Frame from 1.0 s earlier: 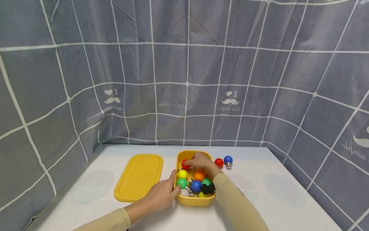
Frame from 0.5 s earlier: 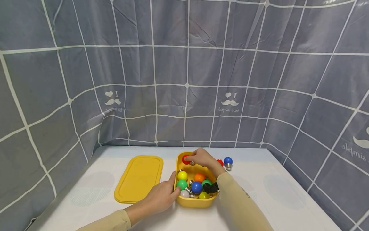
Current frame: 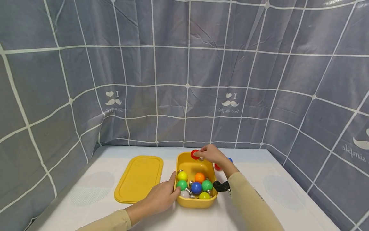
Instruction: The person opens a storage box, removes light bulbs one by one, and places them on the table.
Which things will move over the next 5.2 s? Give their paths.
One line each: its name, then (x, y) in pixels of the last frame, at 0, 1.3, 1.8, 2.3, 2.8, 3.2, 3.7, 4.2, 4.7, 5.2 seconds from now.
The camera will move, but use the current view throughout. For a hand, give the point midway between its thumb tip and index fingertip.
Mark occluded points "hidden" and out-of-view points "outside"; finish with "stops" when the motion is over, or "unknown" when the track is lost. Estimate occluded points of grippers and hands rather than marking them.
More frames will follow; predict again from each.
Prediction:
red light bulb: (195, 155) (226, 151) (234, 154) (237, 159) (237, 163) stops
right hand: (193, 156) (225, 153) (233, 157) (239, 162) (239, 164) (240, 165) (243, 161) (230, 151) (207, 155) (194, 157)

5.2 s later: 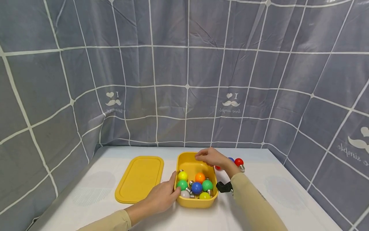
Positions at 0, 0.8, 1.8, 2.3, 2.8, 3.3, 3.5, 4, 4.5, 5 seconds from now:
right hand: (194, 159) (181, 165) (177, 175) (177, 176) (181, 174) (183, 171) (182, 172) (181, 174) (182, 174) (183, 172)

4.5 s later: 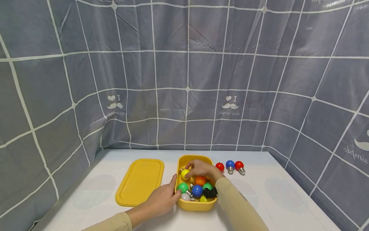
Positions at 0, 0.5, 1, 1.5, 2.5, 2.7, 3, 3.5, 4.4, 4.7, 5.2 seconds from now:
yellow light bulb: (185, 174) (185, 172) (190, 165) (202, 159) (227, 172) (228, 175) stops
right hand: (183, 175) (184, 173) (188, 167) (201, 161) (226, 175) (226, 178) (226, 179) (225, 177) (221, 167) (213, 166) (201, 172)

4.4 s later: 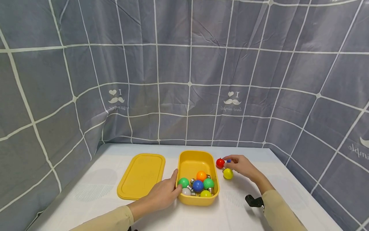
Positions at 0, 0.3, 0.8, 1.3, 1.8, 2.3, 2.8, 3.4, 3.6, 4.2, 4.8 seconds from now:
orange light bulb: (201, 175) (201, 175) (201, 175) (200, 175) (196, 173) (190, 169) (186, 168) (185, 167) (186, 165) (192, 159) (205, 157)
right hand: (222, 163) (214, 163) (202, 168) (200, 175) (195, 172) (188, 168) (187, 171) (187, 171) (188, 170) (193, 165) (207, 163)

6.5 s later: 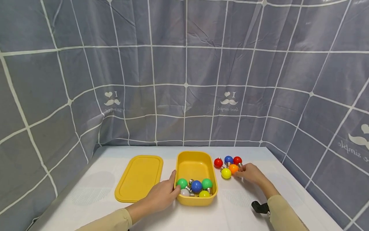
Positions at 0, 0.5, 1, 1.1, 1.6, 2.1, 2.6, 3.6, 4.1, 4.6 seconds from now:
right hand: (236, 176) (235, 177) (236, 173) (235, 171) (224, 165) (208, 165) (194, 168) (180, 175) (178, 179) (180, 184)

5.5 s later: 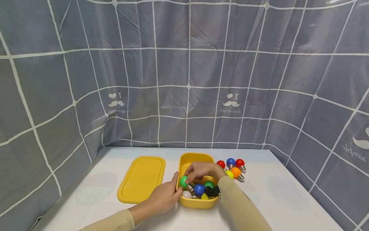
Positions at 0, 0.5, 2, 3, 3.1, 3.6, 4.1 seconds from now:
green light bulb: (184, 182) (190, 173) (225, 164) (247, 168) (248, 169) (248, 173) (248, 174)
right hand: (183, 184) (188, 174) (224, 164) (246, 168) (248, 169) (249, 173) (249, 174)

